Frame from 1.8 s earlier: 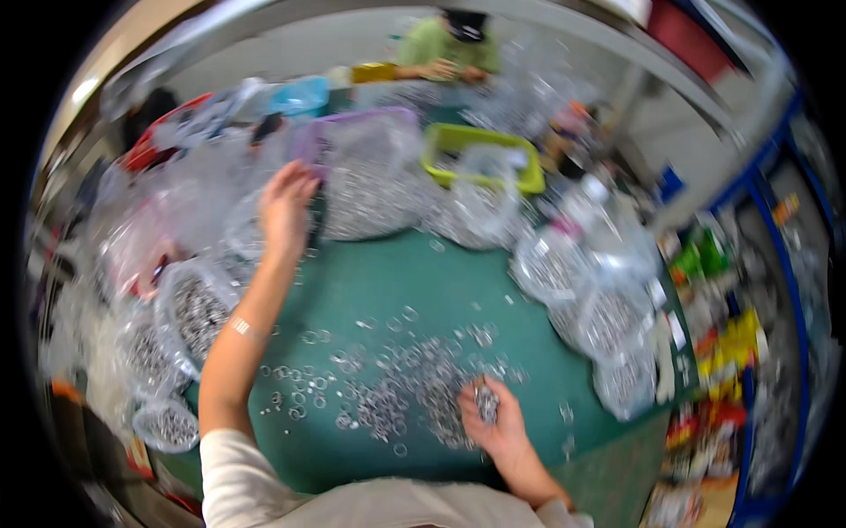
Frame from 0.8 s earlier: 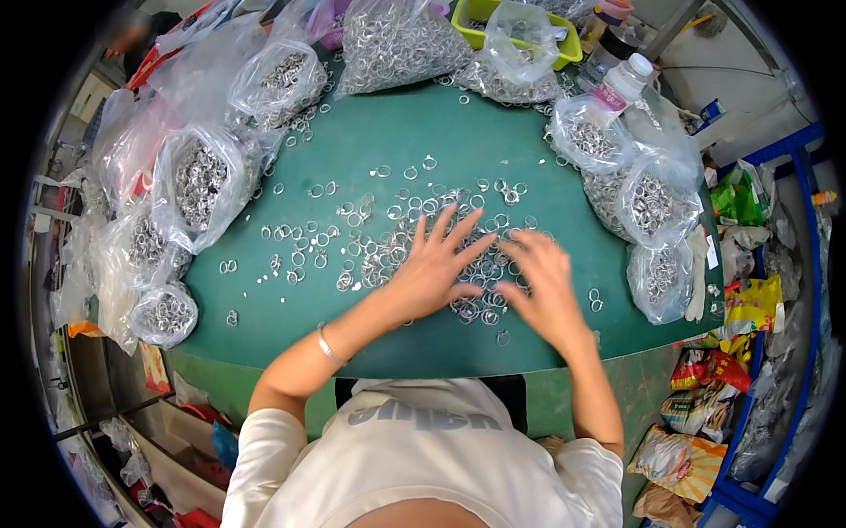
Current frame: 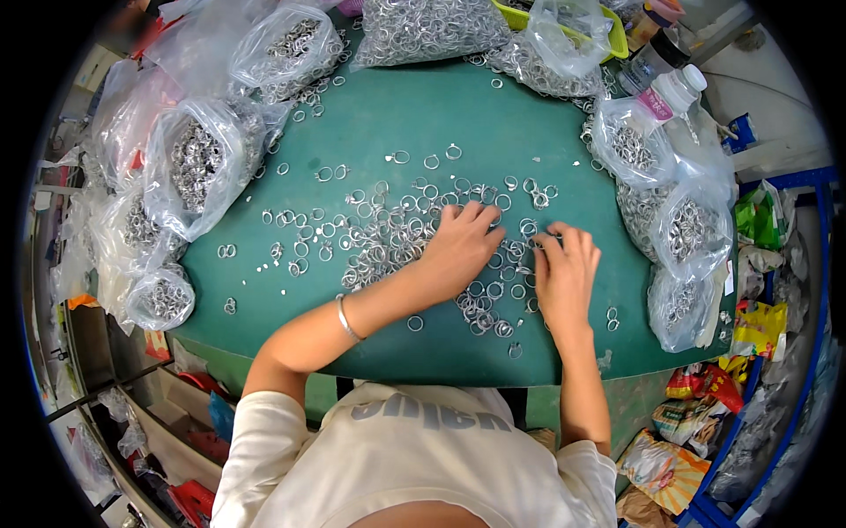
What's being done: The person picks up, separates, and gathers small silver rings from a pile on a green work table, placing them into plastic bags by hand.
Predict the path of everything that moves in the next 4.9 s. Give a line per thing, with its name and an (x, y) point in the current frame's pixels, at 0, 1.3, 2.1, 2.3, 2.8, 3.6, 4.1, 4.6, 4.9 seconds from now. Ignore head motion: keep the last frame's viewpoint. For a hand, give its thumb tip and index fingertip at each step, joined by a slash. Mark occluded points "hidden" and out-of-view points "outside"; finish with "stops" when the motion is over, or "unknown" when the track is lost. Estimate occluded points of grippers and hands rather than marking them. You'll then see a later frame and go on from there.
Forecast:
small cluster of silver rings: hidden (513, 278) (508, 312) (509, 309) (505, 323) (491, 215) (481, 161) (469, 287) (490, 280)
left hand: (480, 251)/(499, 232) (505, 282)/(512, 264) (503, 313)/(508, 300) (498, 310)/(506, 294) (486, 318)/(500, 309) (483, 259)/(499, 254) (501, 174)/(500, 170) (465, 272)/(488, 273) (513, 306)/(543, 286)
right hand: (539, 253)/(540, 238) (526, 282)/(529, 271) (517, 309)/(524, 293) (501, 317)/(502, 303) (512, 314)/(505, 295) (548, 213)/(553, 196) (556, 227)/(552, 215) (519, 238)/(511, 220) (524, 261)/(494, 252)

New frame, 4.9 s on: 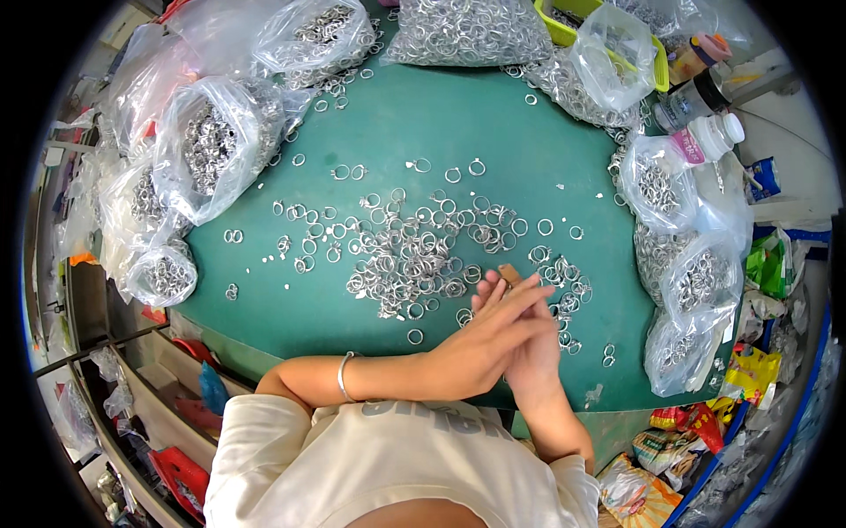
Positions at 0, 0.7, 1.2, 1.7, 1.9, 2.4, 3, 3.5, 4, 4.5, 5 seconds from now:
small cluster of silver rings: (495, 306) (542, 295) (671, 190) hidden hidden hidden hidden hidden hidden hidden hidden
small bunch of silver rings: hidden hidden hidden hidden hidden (580, 245) (581, 235) (569, 270) (554, 309) (571, 334) (587, 356)
large bunch of silver rings: hidden hidden hidden hidden hidden hidden (496, 212) (485, 230) (473, 251) (458, 277) hidden
left hand: (514, 337)/(547, 322) (458, 187)/(462, 162) (433, 181)/(439, 158) (472, 182)/(480, 161) (484, 174)/(493, 155) (477, 206)/(484, 192) (491, 221)/(497, 209) (473, 291)/(483, 273) (461, 273)/(461, 258) (448, 260)/(475, 260) (521, 300)/(529, 281)
right hand: (532, 288)/(503, 275) (548, 270)/(535, 258) (672, 187)/(679, 170) (534, 213)/(535, 198) (527, 229)/(529, 211) (579, 249)/(575, 239) (565, 236)/(571, 228) (510, 292)/(523, 282) (581, 294)/(566, 300) (526, 316)/(532, 317) (599, 323)/(586, 333)

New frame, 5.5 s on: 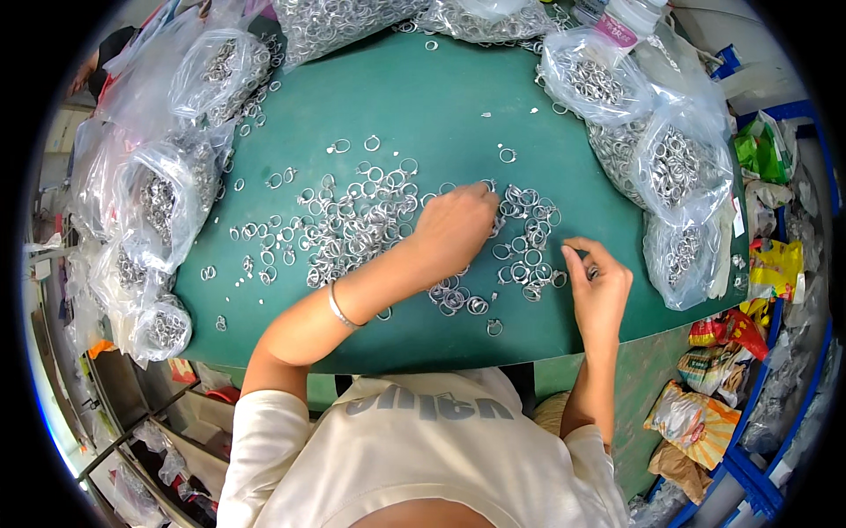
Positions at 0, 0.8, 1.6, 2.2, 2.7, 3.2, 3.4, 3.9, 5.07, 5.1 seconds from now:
small bunch of silver rings: (591, 272) hidden (543, 221) (616, 96) hidden hidden hidden hidden hidden hidden
large bunch of silver rings: hidden (450, 234) (452, 226) (453, 221) (465, 218) (477, 216) (481, 222) hidden hidden hidden
tangled silver rings: hidden hidden (532, 189) (532, 189) (530, 201) (521, 210) (518, 211) (517, 223) (524, 235) (524, 235)
left hand: (483, 222)/(487, 212) (462, 229)/(472, 225) (455, 205)/(471, 204) (470, 220)/(489, 220) (511, 205)/(515, 181) (506, 226)/(516, 204) (507, 227)/(508, 206) (502, 226)/(506, 212) (493, 252)/(510, 238) (493, 252)/(511, 237)
right hand: (566, 252)/(572, 244) (537, 255)/(550, 252) (522, 206)/(519, 197) (600, 87)/(608, 92) (550, 207)/(550, 191) (527, 207)/(524, 207) (529, 211)/(528, 205) (527, 229)/(517, 222) (533, 223)/(521, 216) (534, 223)/(522, 216)

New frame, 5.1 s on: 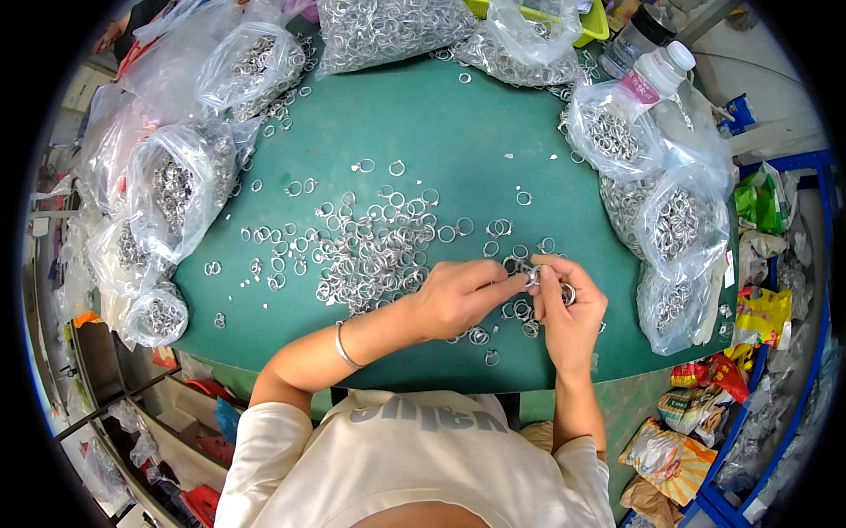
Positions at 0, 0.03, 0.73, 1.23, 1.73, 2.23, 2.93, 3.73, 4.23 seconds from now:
large bunch of silver rings: hidden hidden hidden hidden hidden hidden hidden (389, 343) (360, 329)
tangled silver rings: (533, 276) (532, 276) (537, 281) (556, 286) (647, 140) hidden hidden hidden hidden
left hand: (502, 289)/(520, 278) (502, 289)/(521, 278) (490, 311)/(526, 281) (482, 230)/(491, 217) (430, 254)/(434, 238) (427, 282)/(422, 266) (433, 290)/(452, 306) (406, 313)/(423, 316) (379, 306)/(398, 313)
right hand: (542, 265)/(532, 258) (543, 266)/(533, 259) (545, 276)/(541, 269) (553, 279)/(546, 270) (646, 145)/(647, 143) (503, 259)/(495, 260) (425, 343)/(417, 327) (476, 255)/(468, 231) (499, 260)/(498, 229)

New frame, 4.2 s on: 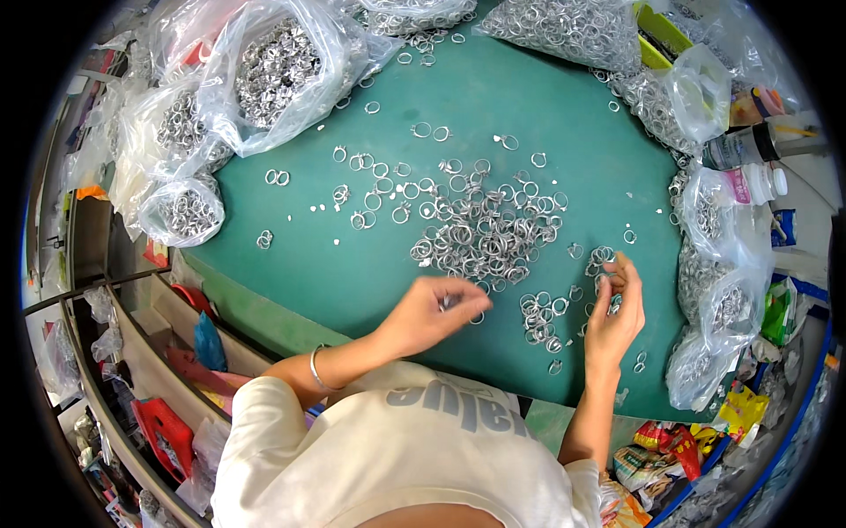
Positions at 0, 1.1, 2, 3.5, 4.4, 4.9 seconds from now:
large bunch of silver rings: (446, 304) (338, 280) (411, 257) (405, 252) (407, 224) (438, 221)
left hand: (482, 288)/(487, 299) (348, 238)/(362, 258) (419, 260)/(426, 246) (422, 257)/(427, 249) (433, 218)/(441, 212) (494, 190)/(501, 177)
right hand: (594, 283)/(607, 257) (478, 299)/(481, 266) (445, 259)/(441, 230) (484, 240)/(481, 209) (485, 298)/(484, 283) (543, 229)/(550, 209)

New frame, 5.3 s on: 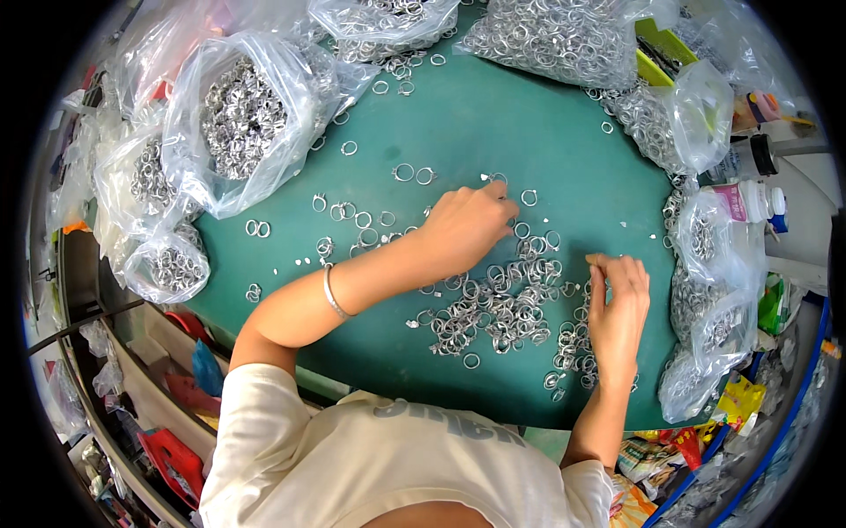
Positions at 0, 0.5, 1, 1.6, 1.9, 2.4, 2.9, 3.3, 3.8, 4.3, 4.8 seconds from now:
large bunch of silver rings: (451, 269) (486, 266) (443, 394) (443, 299) (459, 295) (426, 361) (442, 396) (441, 416) (438, 414) (326, 367) (299, 339)
single silver ring: (471, 360) (471, 360) (471, 360) (471, 360) (471, 360) (471, 360) (471, 360) (471, 360) (471, 360) (417, 337) (362, 310)
left hand: (505, 232)/(508, 220) (506, 272)/(508, 267) (469, 359)/(471, 393) (468, 300)/(460, 292) (471, 295)/(468, 287) (451, 345)/(453, 357) (463, 363)/(479, 397) (466, 387)/(475, 414) (454, 385)/(471, 407) (316, 332)/(324, 339) (281, 307)/(289, 317)
right hand: (594, 267)/(592, 258) (543, 271)/(552, 249) (503, 333)/(519, 301) (500, 306)/(508, 297) (568, 323)/(566, 303) (525, 337)/(523, 323) (496, 360)/(506, 354) (510, 342)/(523, 330) (523, 356)/(528, 351) (466, 341)/(464, 337) (382, 321)/(375, 308)

